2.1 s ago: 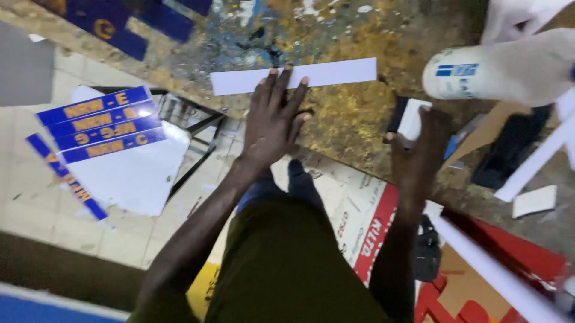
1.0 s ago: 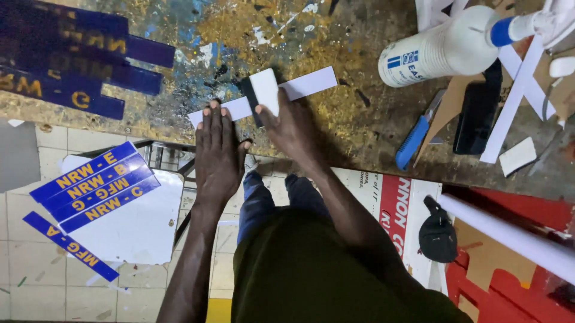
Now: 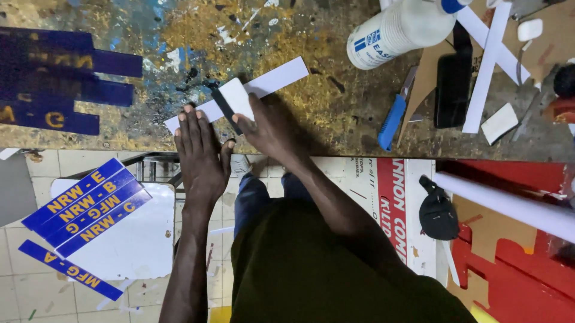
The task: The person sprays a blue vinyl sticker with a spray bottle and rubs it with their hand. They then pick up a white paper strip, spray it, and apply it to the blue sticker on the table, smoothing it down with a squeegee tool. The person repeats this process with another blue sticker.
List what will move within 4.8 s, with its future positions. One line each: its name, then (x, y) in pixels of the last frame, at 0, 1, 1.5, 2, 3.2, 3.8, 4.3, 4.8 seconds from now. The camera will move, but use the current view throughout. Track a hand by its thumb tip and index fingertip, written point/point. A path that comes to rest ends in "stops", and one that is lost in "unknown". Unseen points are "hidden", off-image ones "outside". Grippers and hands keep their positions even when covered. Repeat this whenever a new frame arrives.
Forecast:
white squeegee with black felt edge: (233, 102) (294, 63) (309, 57) (295, 66) (252, 77) (192, 101) (182, 113) (194, 134)
left hand: (235, 141)/(202, 114) (234, 142)/(201, 113) (206, 139)/(186, 121) (176, 138)/(176, 136) (170, 131)/(176, 134) (166, 133)/(172, 138) (172, 137)/(174, 135) (199, 161)/(204, 164)
right hand: (236, 118)/(247, 103) (286, 73)/(301, 59) (304, 63)/(319, 61) (290, 75)/(309, 59) (244, 90)/(261, 79) (185, 116)/(206, 106) (186, 129)/(200, 116) (192, 136)/(195, 120)

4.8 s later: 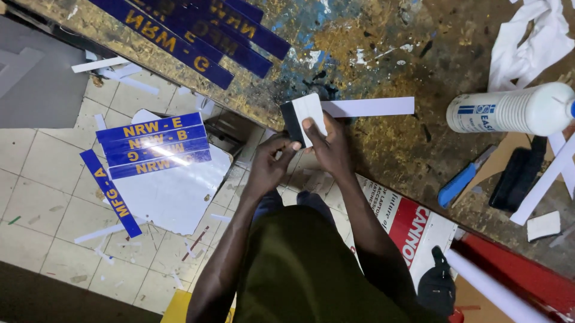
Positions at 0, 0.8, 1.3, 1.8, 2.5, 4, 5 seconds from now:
white squeegee with black felt edge: (304, 119) (415, 174) (424, 205) (409, 109) (407, 108) (314, 103) (362, 100)
left hand: (301, 143)/(302, 147) (403, 159)/(401, 177) (343, 79)/(332, 38) (290, 132)/(291, 110) (286, 132)/(288, 113) (307, 137)/(304, 112) (311, 138)/(306, 112)
right hand: (307, 120)/(305, 109) (427, 168)/(432, 156) (439, 191)/(432, 174) (407, 105)/(421, 89) (397, 97)/(413, 85) (307, 108)/(321, 93) (355, 104)/(363, 101)

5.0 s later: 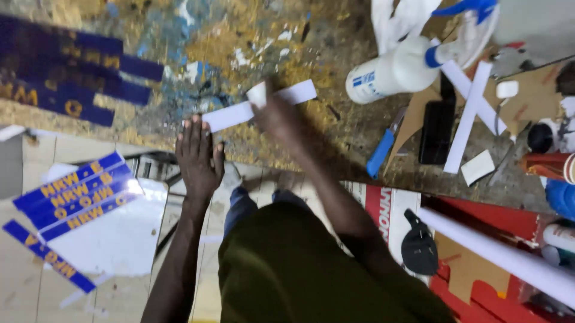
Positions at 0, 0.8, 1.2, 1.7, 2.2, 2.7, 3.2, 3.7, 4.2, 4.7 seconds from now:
white squeegee with black felt edge: (259, 97) (241, 104) (327, 86) (324, 87) (206, 110) (234, 124) (337, 125) stops
left hand: (223, 147)/(206, 124) (219, 144)/(206, 122) (223, 146)/(208, 123) (201, 148)/(193, 134) (200, 150)/(191, 136) (174, 159)/(172, 144) (269, 175)/(285, 160) (342, 199)/(348, 172) (277, 118)/(274, 111) (288, 105)/(279, 92)
right hand: (248, 103)/(260, 98) (237, 114)/(246, 108) (317, 81)/(334, 67) (315, 78)/(329, 67) (199, 116)/(205, 98) (214, 122)/(228, 107) (314, 139)/(326, 124) (347, 146)/(314, 139) (326, 132)/(322, 124) (311, 97)/(309, 81)

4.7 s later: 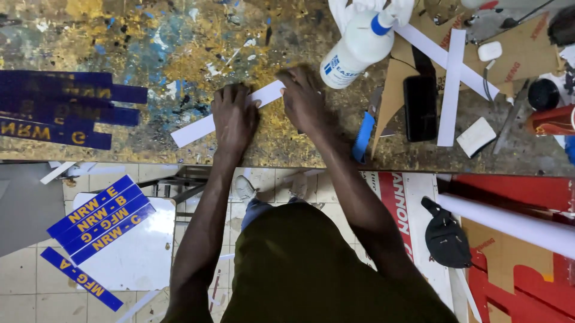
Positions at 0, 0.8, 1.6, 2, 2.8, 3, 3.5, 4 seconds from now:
blue NRW - D strip with white backing: (234, 111) (234, 115) (238, 131) (229, 164) (168, 260) (168, 276) (157, 268) (146, 244)
left hand: (261, 103)/(250, 93) (262, 108)/(254, 101) (292, 136)/(284, 113) (213, 175)/(193, 161) (126, 307)/(132, 293) outside/(138, 307) (136, 314)/(133, 304) (108, 277)/(97, 277)
right hand: (282, 92)/(277, 78) (277, 91)/(281, 83) (298, 118)/(297, 115) (280, 155)/(280, 150) (195, 237)/(198, 231) (189, 249)/(189, 242) (185, 235)/(178, 231) (183, 215)/(181, 206)

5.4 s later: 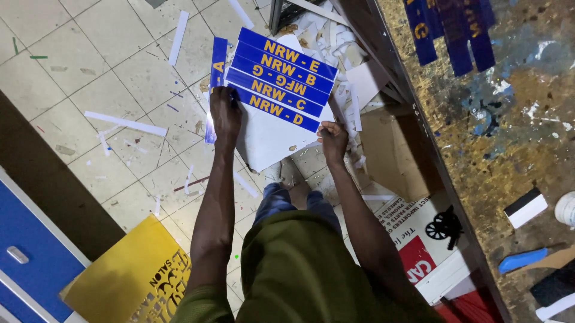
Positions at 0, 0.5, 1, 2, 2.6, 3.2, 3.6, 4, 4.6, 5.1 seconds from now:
blue MFG - B vinyl strip: (455, 27) (455, 27) (455, 27) (455, 27) (455, 27) (455, 27) (455, 27) (455, 27) (457, 6) (439, 61)
left hand: (235, 99)/(236, 95) (237, 96)/(238, 95) (229, 94)/(218, 76) (231, 100)/(221, 86) (267, 122)/(264, 106) (387, 200)/(396, 196) (458, 206)/(455, 200) (444, 80)/(437, 63) (461, 72)/(447, 49) (506, 109)/(510, 96)
right hand: (321, 128)/(322, 122) (319, 127)/(321, 121) (318, 127)/(319, 122) (318, 129)/(318, 123) (322, 137)/(323, 132) (409, 173)/(388, 172) (445, 193)/(419, 161) (449, 77)/(478, 55) (463, 66)/(479, 49) (487, 115)/(471, 104)

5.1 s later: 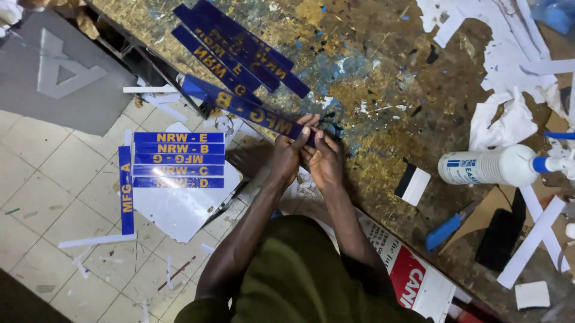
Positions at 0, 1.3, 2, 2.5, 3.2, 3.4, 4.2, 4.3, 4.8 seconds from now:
blue MFG - B vinyl strip: (252, 111) (297, 140) (295, 133) (306, 140) (302, 128) (300, 131) (320, 105) (317, 107) (349, 107)
left hand: (309, 126)/(312, 115) (227, 112)/(239, 105) (336, 159)/(334, 169) (333, 158)/(334, 173) (324, 146)/(325, 148) (317, 151)/(320, 150) (342, 152)/(347, 140) (334, 150)/(341, 140) (325, 161)/(337, 162)
right hand: (318, 132)/(310, 127) (361, 155)/(344, 136) (368, 162)/(348, 143) (375, 166)/(354, 150) (369, 157)/(350, 139) (364, 159)/(347, 140) (343, 160)/(348, 150) (348, 161)/(348, 153) (328, 146)/(350, 115)

